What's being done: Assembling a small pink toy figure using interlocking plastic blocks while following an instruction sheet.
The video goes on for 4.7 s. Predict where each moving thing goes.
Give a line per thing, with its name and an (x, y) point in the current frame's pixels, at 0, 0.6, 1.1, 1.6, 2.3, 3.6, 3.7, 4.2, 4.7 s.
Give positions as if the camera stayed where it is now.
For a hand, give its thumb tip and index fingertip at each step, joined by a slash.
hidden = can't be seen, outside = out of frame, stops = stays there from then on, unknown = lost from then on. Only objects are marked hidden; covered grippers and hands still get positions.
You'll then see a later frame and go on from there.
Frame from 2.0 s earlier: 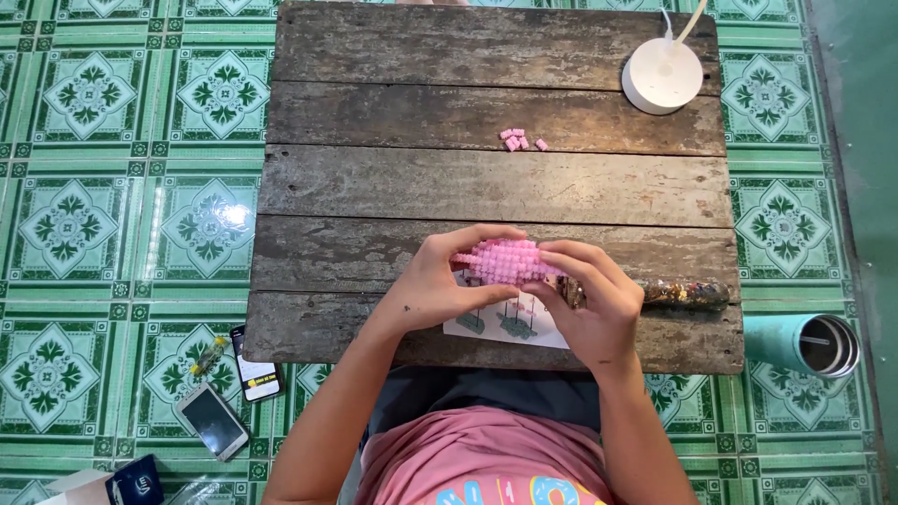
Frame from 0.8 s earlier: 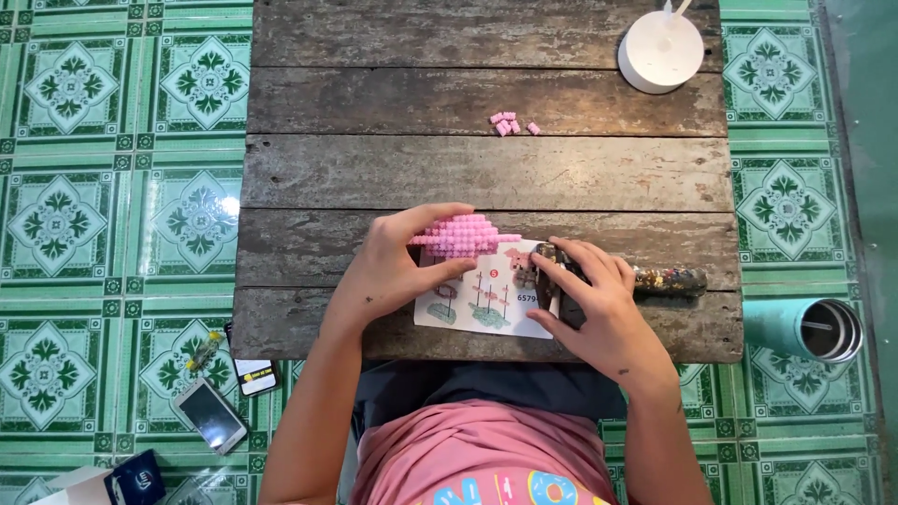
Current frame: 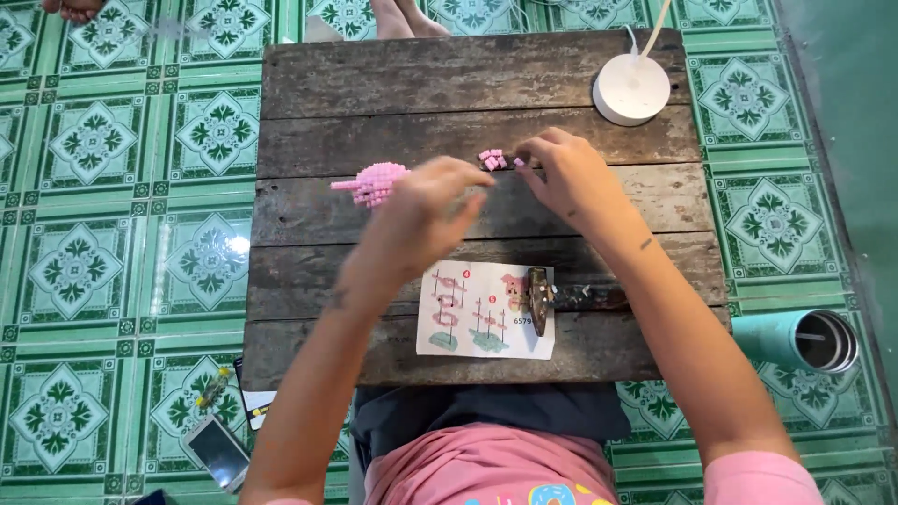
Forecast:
small pink block: (519, 163) (522, 181) (524, 198) (519, 201) (519, 201) (518, 205) (517, 205) stops
left hand: (483, 202)/(497, 185) (486, 182)/(493, 188) (509, 202)/(514, 200) (510, 205)/(518, 201) (511, 203)/(518, 197) (510, 208)/(513, 201) (511, 208)/(512, 201) (502, 205)/(512, 201) (487, 182)/(489, 168)
right hand: (521, 170)/(522, 158) (549, 204)/(543, 198) (536, 205)/(536, 201) (531, 207)/(530, 204) (531, 207)/(532, 204) (510, 158)/(512, 157) (515, 168)/(520, 167) (524, 210)/(527, 209) (527, 215)/(529, 210)

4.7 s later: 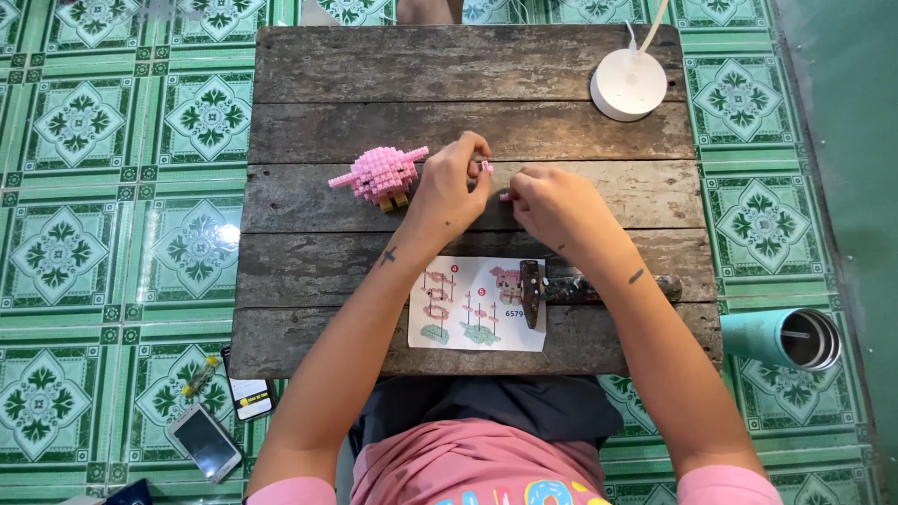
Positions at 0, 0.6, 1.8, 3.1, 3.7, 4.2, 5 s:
small pink block: (481, 145) (481, 145) (481, 145) (481, 145) (488, 153) (505, 178) hidden
small pink block: (485, 167) (492, 167) (501, 177) (500, 176) (503, 182) (508, 181) (499, 170)
left hand: (483, 173)/(486, 158) (484, 173)/(495, 166) (491, 178)/(496, 174) (491, 178)/(498, 171) (483, 154)/(493, 142) (496, 182)/(505, 178) (502, 172)/(510, 165)
right hand: (522, 207)/(524, 203) (503, 182)/(501, 168) (518, 185)/(517, 178) (516, 186)/(519, 182) (527, 171)/(516, 161) (528, 176)/(521, 172) (519, 214)/(517, 198)

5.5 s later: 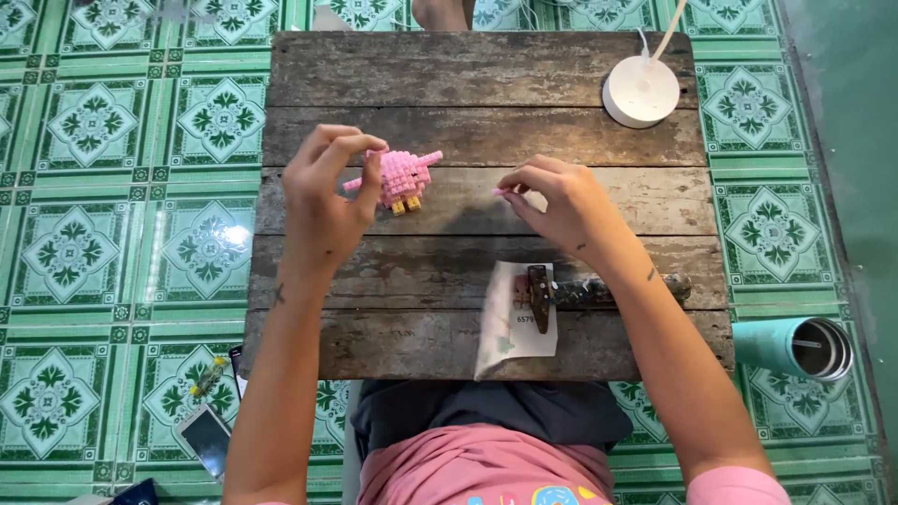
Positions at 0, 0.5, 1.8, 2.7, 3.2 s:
pink block toy figure: (398, 178) (454, 184) stops
small pink block: (502, 191) (482, 169) (495, 173) stops
small pink block: (376, 151) hidden (418, 172) stops
left hand: (372, 153)/(385, 148) (449, 167)/(461, 161) (411, 171)/(415, 162) (420, 189)/(426, 172) (421, 181)/(427, 173)
right hand: (512, 196)/(506, 190) (493, 169)/(485, 165) (494, 175)/(480, 163) stops

